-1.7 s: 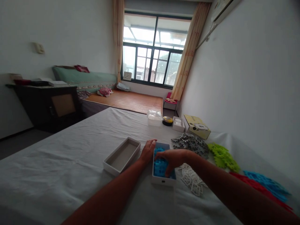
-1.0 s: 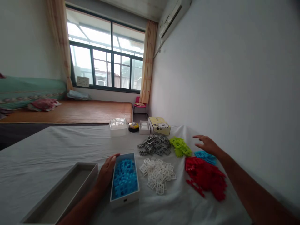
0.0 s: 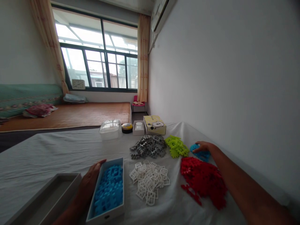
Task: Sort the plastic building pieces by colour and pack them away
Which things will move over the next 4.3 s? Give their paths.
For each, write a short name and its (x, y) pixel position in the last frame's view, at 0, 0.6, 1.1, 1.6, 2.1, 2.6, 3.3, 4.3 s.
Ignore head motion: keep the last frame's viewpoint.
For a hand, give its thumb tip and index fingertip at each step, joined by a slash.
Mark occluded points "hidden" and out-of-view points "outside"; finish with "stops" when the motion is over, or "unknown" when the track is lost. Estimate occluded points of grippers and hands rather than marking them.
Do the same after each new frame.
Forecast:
handful of blue pieces: (199, 151) (199, 150) (198, 140) (106, 160) (100, 188) (100, 188) (100, 188) hidden
small blue building piece: hidden hidden hidden hidden (126, 163) (129, 169) (132, 177) hidden
left hand: (98, 164)/(105, 161) (100, 164)/(107, 161) (99, 164)/(107, 161) (96, 166)/(106, 162) (105, 173)/(113, 168) (102, 170)/(112, 164) (110, 175)/(115, 169) (100, 168)/(110, 165)
right hand: (194, 152)/(194, 145) (196, 151)/(197, 147) (193, 139)/(197, 136) (110, 162)/(116, 153) (116, 157)/(116, 154) (120, 167)/(117, 166) (134, 185)/(127, 174) (114, 187)/(111, 185)

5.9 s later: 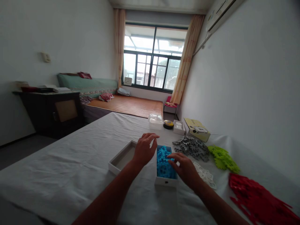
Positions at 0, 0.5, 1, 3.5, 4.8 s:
white phone box base: (166, 167) (166, 167) (166, 167) (178, 166) (296, 200)
white phone box lid: (124, 158) (139, 144) (170, 153) (181, 156) (298, 190)
left hand: (155, 141)/(159, 139) (140, 152)/(140, 152) (162, 146)/(164, 142) (170, 148)/(173, 138) (164, 148)/(167, 147)
right hand: (171, 160)/(169, 158) (179, 157)/(176, 152) (176, 151)/(173, 145) (185, 182)/(207, 164) outside

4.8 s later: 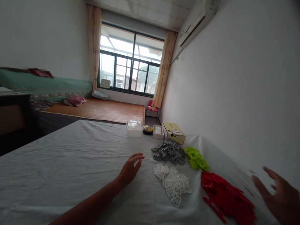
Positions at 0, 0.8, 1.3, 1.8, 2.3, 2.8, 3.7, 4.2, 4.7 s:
shallow white cardboard box: (158, 133) (157, 132) (157, 135) (147, 157) (137, 186) (141, 197) (141, 182) stops
white moulded box insert: (158, 130) (155, 130) (155, 131) (144, 153) (135, 180) (138, 172) (110, 165) stops
handful of lime green pieces: hidden hidden hidden hidden hidden (190, 158) (191, 153) (191, 152) (197, 147)
left hand: (141, 160)/(145, 159) (137, 165)/(143, 163) (137, 165)/(143, 163) (127, 153)/(132, 149) (138, 176)/(142, 166) (134, 156)/(135, 145) (118, 148)/(120, 145) (129, 157)/(133, 154) (133, 159)/(136, 152)
right hand: (255, 180)/(265, 166) (155, 138)/(156, 135) (156, 135)/(155, 135) (150, 170)/(146, 171) (130, 213)/(126, 207) (145, 205)/(137, 203) unknown

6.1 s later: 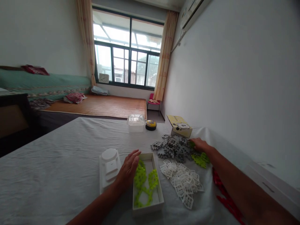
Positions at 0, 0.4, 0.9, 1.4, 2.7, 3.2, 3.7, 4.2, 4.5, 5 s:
handful of lime green pieces: hidden (200, 149) (198, 150) (199, 150) (196, 144) (197, 143) (208, 132) (154, 158) (148, 182) (149, 185)
left hand: (137, 157)/(141, 153) (137, 157)/(142, 153) (137, 157)/(142, 153) (138, 158)/(142, 154) (138, 159)/(142, 154) (138, 159)/(142, 154) (139, 159)/(143, 154) (136, 157)/(143, 153) (136, 157)/(143, 153) (141, 167)/(145, 167)

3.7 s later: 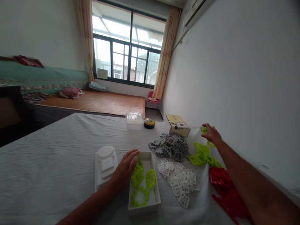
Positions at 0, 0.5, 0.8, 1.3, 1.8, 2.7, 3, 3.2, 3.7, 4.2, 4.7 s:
handful of lime green pieces: (205, 133) (151, 158) (145, 182) (145, 185) (145, 185) (145, 185) (145, 185) (145, 185) (145, 185) hidden hidden
handful of lime green pieces: hidden (203, 160) (203, 160) (203, 160) (203, 160) (205, 155) (209, 150) (212, 147) (152, 166) (145, 173) (145, 174)
left hand: (135, 158)/(139, 153) (132, 156)/(139, 152) (133, 156)/(140, 152) (138, 166)/(141, 166) (138, 167)/(140, 160) (137, 162)/(140, 158) (137, 161)/(141, 157) (137, 161)/(140, 157) (136, 161)/(142, 156) (134, 166)/(143, 164) (138, 166)/(144, 165)
right hand: (201, 134)/(202, 126) (146, 162)/(147, 147) (147, 171)/(145, 154) (151, 170)/(144, 164) (146, 171)/(139, 161) (207, 163)/(206, 156) unknown

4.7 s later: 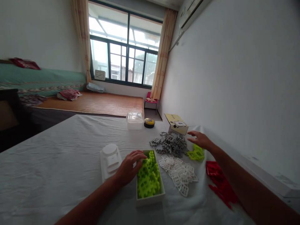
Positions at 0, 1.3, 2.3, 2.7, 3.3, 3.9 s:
handful of lime green pieces: (196, 153) (199, 150) (145, 167) (147, 175) stops
small lime green piece: hidden hidden hidden (194, 161) (194, 161) (196, 155)
left hand: (142, 161)/(148, 160) (142, 160)/(147, 160) (138, 154)/(144, 150) (146, 161)/(151, 153) (142, 158)/(147, 151) (138, 153)/(145, 150)
right hand: (188, 141)/(186, 135) (195, 152)/(194, 145) (141, 154)/(144, 149) (155, 183)/(153, 178) (153, 175)/(149, 173) (197, 158)/(194, 153)

